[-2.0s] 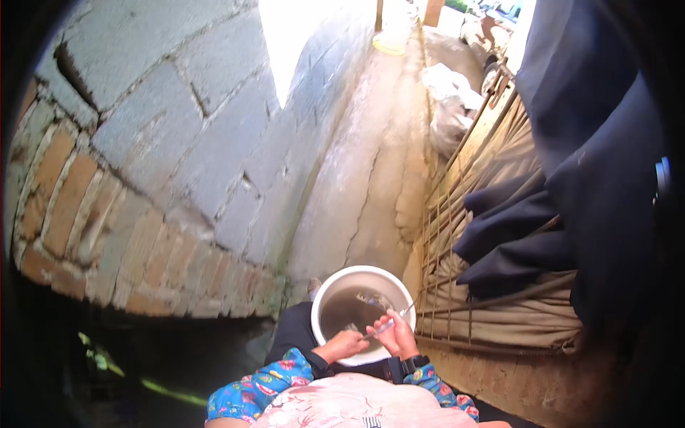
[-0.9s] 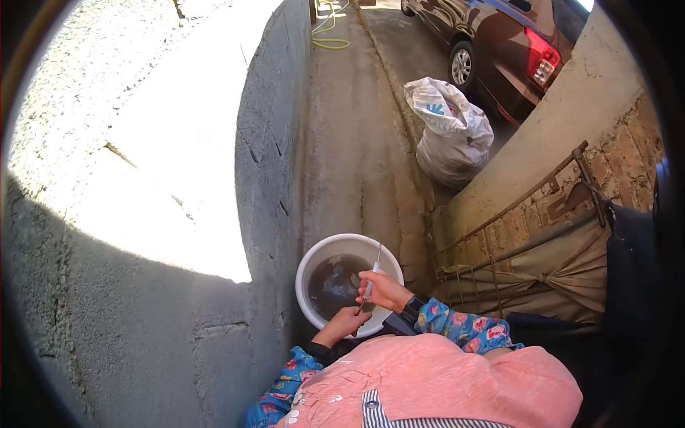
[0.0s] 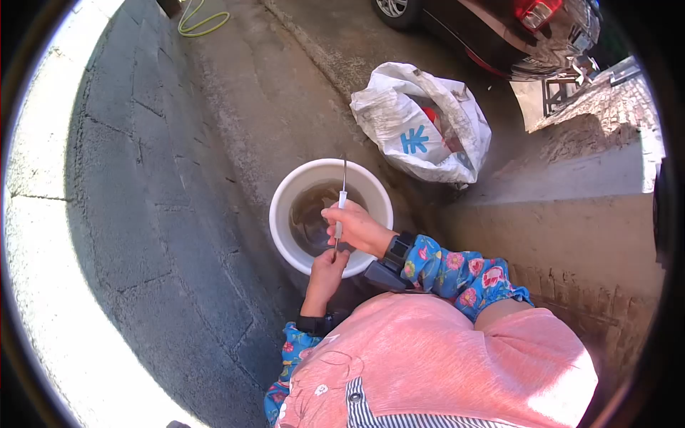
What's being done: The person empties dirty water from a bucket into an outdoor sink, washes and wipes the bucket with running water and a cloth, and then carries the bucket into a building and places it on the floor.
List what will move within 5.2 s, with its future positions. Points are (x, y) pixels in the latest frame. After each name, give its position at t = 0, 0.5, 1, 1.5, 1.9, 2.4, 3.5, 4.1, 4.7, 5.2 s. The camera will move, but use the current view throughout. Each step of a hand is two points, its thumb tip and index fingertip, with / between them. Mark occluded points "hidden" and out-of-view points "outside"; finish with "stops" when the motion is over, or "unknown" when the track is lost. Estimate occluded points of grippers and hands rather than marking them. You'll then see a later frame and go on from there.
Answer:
white plastic bucket: (331, 216) (307, 83) (271, 29) outside outside outside outside outside outside outside
left hand: (345, 253)/(343, 266) (317, 112)/(311, 122) (276, 34)/(276, 43) outside outside outside outside outside outside outside
right hand: (324, 213)/(329, 213) (324, 68)/(324, 71) (293, 14)/(291, 17) outside outside outside outside outside outside outside

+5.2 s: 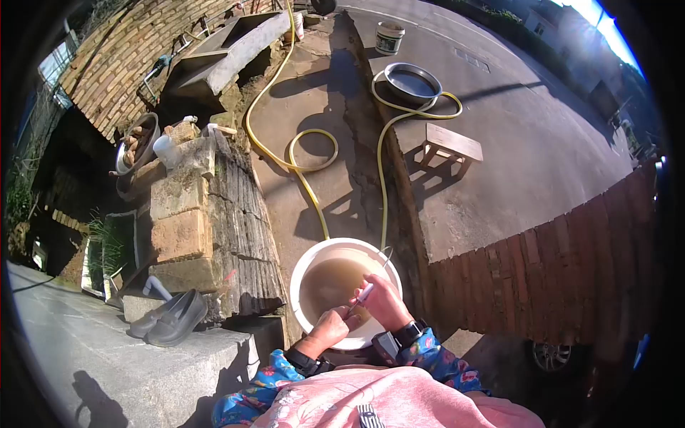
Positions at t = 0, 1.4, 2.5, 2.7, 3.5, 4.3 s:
white plastic bucket: (345, 292) (323, 53) (271, 38) (259, 20) outside outside
left hand: (359, 314)/(353, 313) (340, 58)/(337, 62) (274, 60)/(273, 63) (259, 36)/(259, 38) outside outside
right hand: (368, 273)/(365, 276) (338, 42)/(338, 44) (272, 20)/(275, 21) (264, 5)/(265, 6) outside outside

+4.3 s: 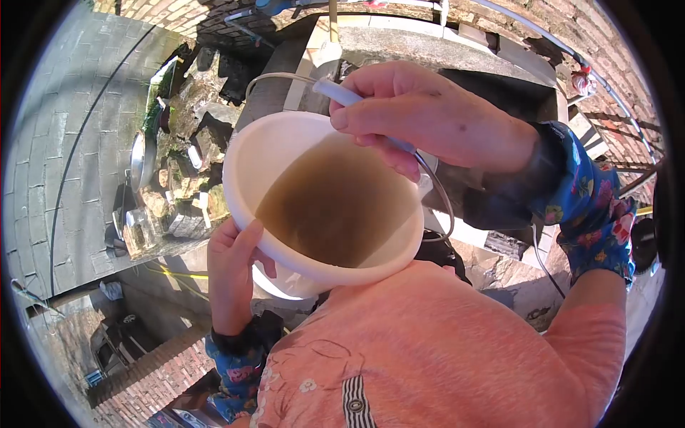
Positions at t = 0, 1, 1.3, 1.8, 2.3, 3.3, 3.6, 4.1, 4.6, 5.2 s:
white plastic bucket: (323, 201) (329, 168) (321, 149) (306, 140) (313, 147) (348, 131) (337, 144) (325, 171) (315, 208) (291, 209)
grey-brown cleaning cloth: hidden (393, 146) (393, 146) (393, 146) (393, 146) (425, 138) (427, 137) (448, 147) (440, 128) (476, 147)
crumpled white rag: (345, 108) (345, 108) (345, 108) (346, 116) (297, 66) (291, 72) stops
left hand: (253, 221)/(265, 222) (280, 162)/(284, 160) (276, 155)/(274, 168) (266, 138)/(267, 157) (268, 143)/(266, 160) (319, 49)/(320, 68) (312, 40)/(314, 55) (271, 90)/(280, 112) (274, 150)/(277, 167) (196, 192)/(214, 194)
right hand: (346, 122)/(369, 142) (401, 73)/(400, 78) (367, 86)/(365, 90) (350, 106)/(348, 107) (299, 46)/(292, 42) (446, 138)/(451, 137) (461, 137)/(463, 137) (511, 156)/(511, 152) (462, 106)/(455, 96) (508, 178)/(507, 172)

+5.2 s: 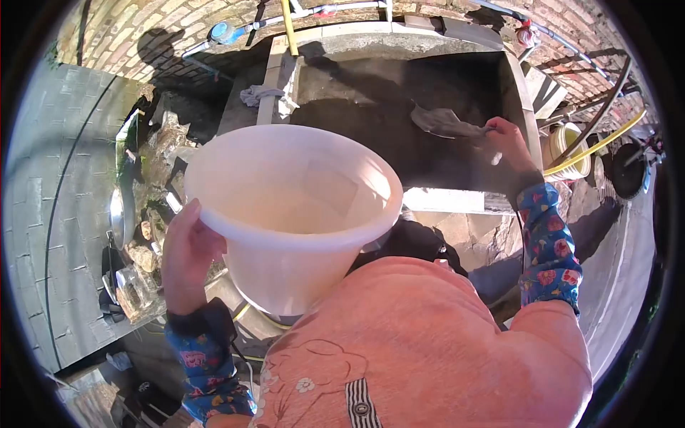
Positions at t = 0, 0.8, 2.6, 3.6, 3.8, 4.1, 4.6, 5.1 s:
white plastic bucket: (293, 209) (376, 50) (318, 65) stops
grey-brown cleaning cloth: (447, 123) (454, 162) (454, 162) (454, 162) (456, 162) (457, 156) (417, 34) (318, 69)
left hand: (193, 199)/(212, 200) (313, 73)/(332, 84) outside (239, 100)/(233, 102) (241, 176)/(240, 177) (257, 173)/(257, 173) (263, 99)/(264, 100) (268, 99)/(262, 94)
right hand: (488, 132)/(486, 127) (496, 45)/(480, 37) (408, 88)/(414, 86) (467, 158)/(467, 158) (459, 181)/(464, 173) (457, 145)/(458, 145) outside (297, 43)/(299, 41)

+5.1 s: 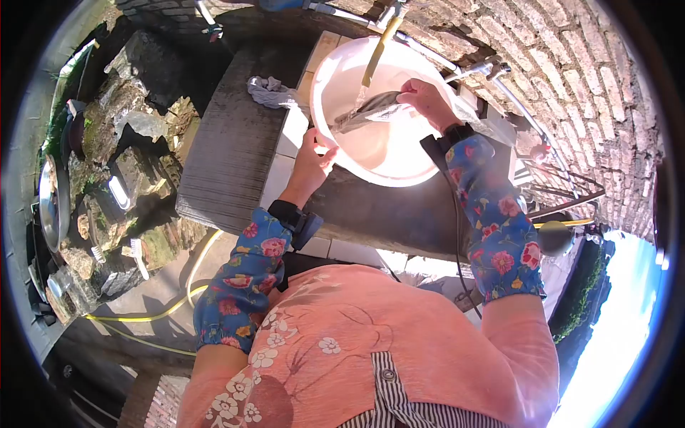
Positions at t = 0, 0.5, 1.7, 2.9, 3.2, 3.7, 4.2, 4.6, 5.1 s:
white plastic bucket: (383, 110) (379, 113) (377, 121) (382, 115) (387, 117) (376, 136) (373, 139) (370, 144) (371, 145)
grey-brown cleaning cloth: (375, 110) (340, 123) (340, 131) (430, 139) (380, 171) (415, 162) (366, 186) (343, 124) (387, 150)
left hand: (338, 147)/(322, 128) (339, 138)/(322, 119) (341, 133)/(320, 120) (332, 133)/(322, 136) (375, 172)/(379, 174) (333, 157)/(329, 155) (324, 163)/(319, 167) (325, 158)/(323, 161) (328, 157)/(322, 160)
right hand: (399, 95)/(400, 93) (356, 128)/(348, 116) (344, 125)/(334, 126) (438, 156)/(433, 147) (405, 187)/(399, 177) (427, 184)/(422, 181) (403, 184)/(392, 181) (341, 114)/(339, 105) (396, 162)/(388, 162)

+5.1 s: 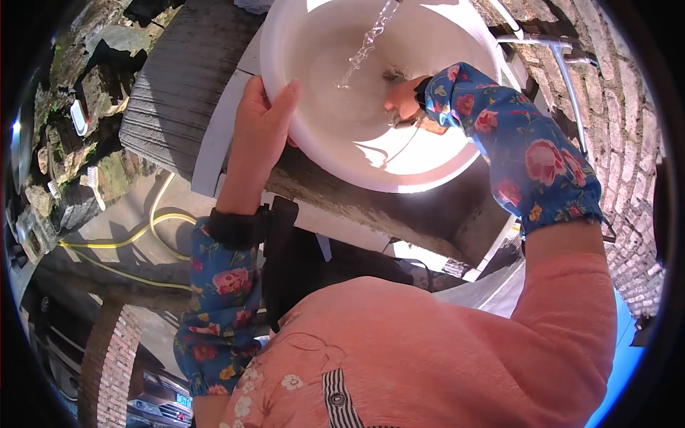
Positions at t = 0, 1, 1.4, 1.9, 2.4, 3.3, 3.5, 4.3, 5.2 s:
white plastic bucket: (380, 80) (414, 106) (406, 126) (393, 133) (385, 133) (376, 149) (401, 136) (406, 137) (417, 146)
grey-brown cleaning cloth: (400, 96) (453, 134) (370, 207) (421, 66) (366, 178) (370, 196) (449, 146) (460, 128) (482, 170)
left hand: (297, 79)/(290, 83) (386, 181)/(384, 165) (302, 130)/(301, 125) (302, 139)/(288, 135) (298, 128)/(285, 122) (303, 128)/(291, 111) (315, 141)/(282, 120) (357, 218)/(329, 202) (336, 177)/(313, 150)
right hand: (410, 114)/(398, 111) (461, 156)/(459, 141) (399, 222)/(387, 198) (459, 92)/(451, 85) (395, 195)/(376, 183) (398, 210)/(383, 202) (488, 125)/(480, 123) (492, 108)/(481, 108) (486, 202)/(491, 193)

